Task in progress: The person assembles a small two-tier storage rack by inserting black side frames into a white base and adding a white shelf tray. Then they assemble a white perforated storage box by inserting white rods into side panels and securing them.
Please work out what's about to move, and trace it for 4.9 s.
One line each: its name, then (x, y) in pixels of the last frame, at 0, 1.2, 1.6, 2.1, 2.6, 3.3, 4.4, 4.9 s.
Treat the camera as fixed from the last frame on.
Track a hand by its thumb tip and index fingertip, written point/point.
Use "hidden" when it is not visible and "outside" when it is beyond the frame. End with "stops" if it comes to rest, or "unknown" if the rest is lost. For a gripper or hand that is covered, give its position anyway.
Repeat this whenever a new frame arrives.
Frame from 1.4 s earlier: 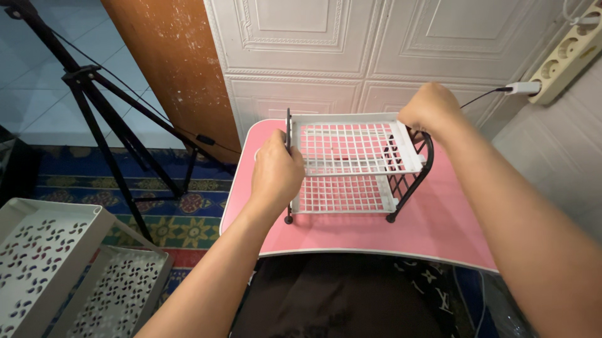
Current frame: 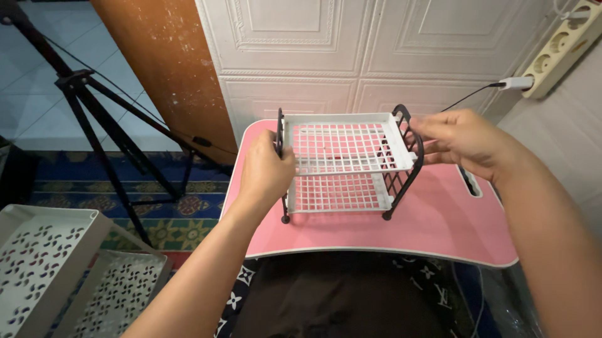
left hand: (288, 148)/(280, 146) (380, 170)/(391, 165) (387, 167)/(401, 160) (385, 172)/(404, 163) (384, 174)/(401, 167) (386, 173)/(397, 170) (387, 174)/(391, 168) (270, 117)/(268, 119)
right hand: (416, 123)/(405, 134) (417, 138)/(406, 138) (417, 137)/(405, 136) (418, 137)/(407, 136) (416, 138)/(403, 138) (408, 150)/(400, 150) (413, 154)/(403, 154) (402, 121)/(390, 132)

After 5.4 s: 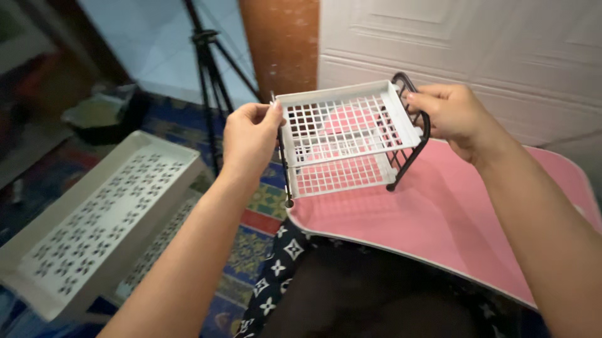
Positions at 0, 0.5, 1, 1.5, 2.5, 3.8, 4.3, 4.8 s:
small white grid rack with black side frames: (346, 141) (248, 171) (233, 211) (243, 234) (256, 237) stops
large white perforated two-tier rack: (118, 230) (118, 230) (118, 230) (118, 230) (113, 224) (336, 77) (515, 95) (533, 86)
white rod: hidden hidden hidden (101, 306) hidden hidden (400, 131) (420, 120)
white rod: hidden hidden hidden hidden hidden (243, 95) (405, 87) (428, 75)
left hand: (279, 105)/(281, 116) (135, 165)/(149, 182) (144, 229)/(149, 238) (186, 254)/(186, 257) (34, 283)/(18, 274) (183, 21)/(212, 42) (394, 26)/(398, 26) (419, 27)/(431, 39)
right hand: (409, 96)/(401, 106) (252, 104)/(249, 111) (229, 159)/(231, 163) (233, 192)/(236, 184) (193, 151)/(193, 148) (516, 14)/(483, 23) outside outside

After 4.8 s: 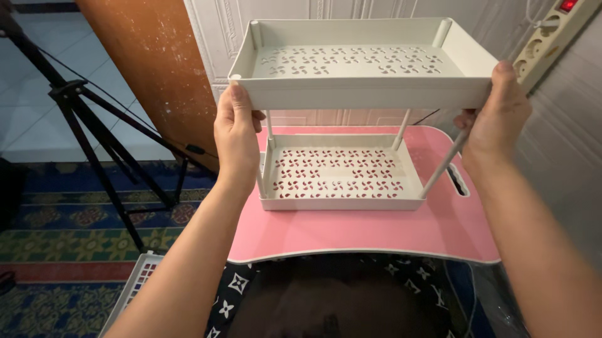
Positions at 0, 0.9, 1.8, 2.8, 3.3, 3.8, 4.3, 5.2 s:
large white perforated two-tier rack: (353, 120) (350, 96) (336, 71) (342, 91) (323, 63) (321, 70) (319, 70) (324, 75)
white rod: (260, 180) (269, 147) (251, 121) (256, 142) hidden hidden hidden hidden
left hand: (236, 85)/(260, 88) (260, 37)/(288, 63) (249, 27)/(270, 53) (231, 74)/(262, 95) (238, 114)/(263, 122) (251, 135)/(252, 144) (247, 118)/(262, 128) (250, 118)/(263, 125)
right hand: (507, 65)/(485, 76) (499, 80)/(486, 67) (423, 71)/(441, 62) (328, 61)/(335, 31) (236, 120)/(250, 101) (245, 123)/(249, 106) (249, 121)/(250, 111) (250, 117)/(246, 118)

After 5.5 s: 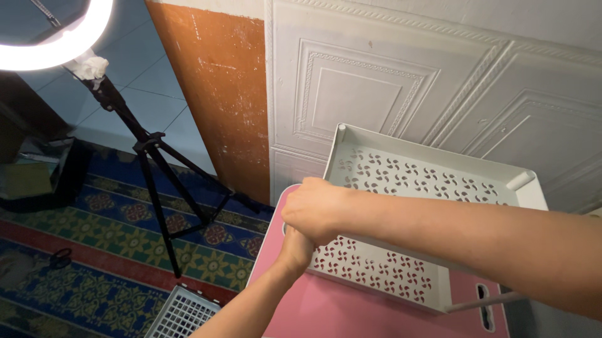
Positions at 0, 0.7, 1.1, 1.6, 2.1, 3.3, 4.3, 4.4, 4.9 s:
large white perforated two-tier rack: (414, 218) (437, 224) (426, 217) (394, 206) (392, 201) (398, 201) (393, 199) stops
white rod: hidden (368, 184) (402, 179) (420, 211) (411, 211) (411, 226) stops
white rod: hidden (385, 125) (428, 103) (433, 125) (426, 122) (424, 125) (414, 126) stops
left hand: (316, 210)/(325, 220) (354, 163)/(346, 206) (413, 152)/(386, 188) (461, 220)/(423, 223) (457, 231)/(420, 222) (534, 274)/(474, 259) (331, 158)/(306, 140) (334, 160)/(308, 142) (341, 168)/(311, 148)
right hand: (321, 231)/(316, 226) (405, 184)/(407, 176) (465, 193)/(488, 188) (463, 236)/(497, 236) (461, 245)/(483, 209) (521, 197)/(522, 193) (348, 206)/(350, 197) (335, 211)/(337, 200) (328, 203)/(344, 222)

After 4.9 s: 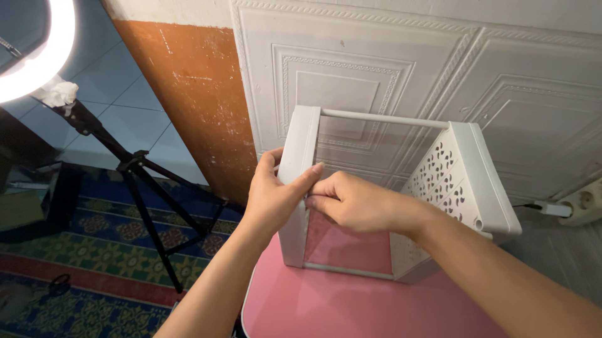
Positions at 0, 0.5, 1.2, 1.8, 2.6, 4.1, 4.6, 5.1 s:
large white perforated two-tier rack: (372, 192) (372, 188) (376, 189) (375, 188) (397, 189) (415, 195) stops
white rod: (395, 218) (406, 211) (413, 211) (373, 175) outside (478, 294) (479, 300) (485, 301)
white rod: (384, 118) (386, 112) (390, 114) (392, 112) (423, 112) stops
left hand: (319, 168)/(290, 151) (318, 164)/(291, 142) (320, 163)/(294, 142) (319, 158)/(292, 138) (548, 198)/(524, 193) (510, 217)/(473, 194) stops
right hand: (309, 203)/(327, 220) (316, 203)/(332, 207) (323, 203)/(332, 205) (367, 169)/(351, 184) (566, 132)/(525, 120) (472, 281)/(474, 280) (474, 289)/(475, 284) (464, 277)/(475, 273)

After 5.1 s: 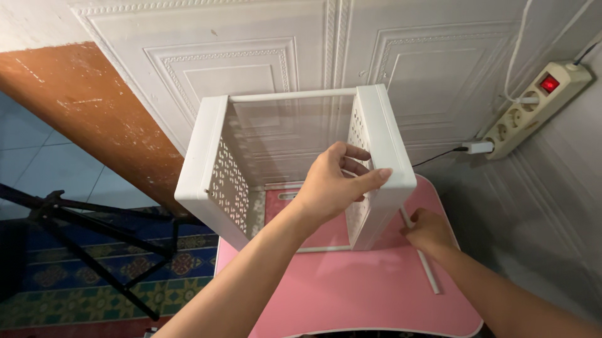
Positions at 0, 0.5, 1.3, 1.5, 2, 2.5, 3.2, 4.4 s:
large white perforated two-tier rack: (296, 171) (295, 171) (294, 195) (292, 199) (292, 204) (292, 205) (292, 206) (295, 214)
white rod: (293, 95) (292, 95) (285, 113) (283, 118) (277, 125) (277, 126) (285, 123) (293, 129)
left hand: (387, 172)/(364, 158) (392, 174)/(368, 159) (344, 121)/(338, 90) (343, 117)/(337, 106) (340, 111)/(334, 113) (340, 111)/(336, 113) (336, 116)/(327, 120) (219, 166)/(190, 133)
right hand: (403, 231)/(413, 224) (417, 134)/(408, 141) (367, 134)/(387, 99) (357, 127)/(388, 88) (350, 134)/(347, 105) (350, 132)/(343, 105) (354, 131)/(345, 109) (224, 140)/(235, 147)

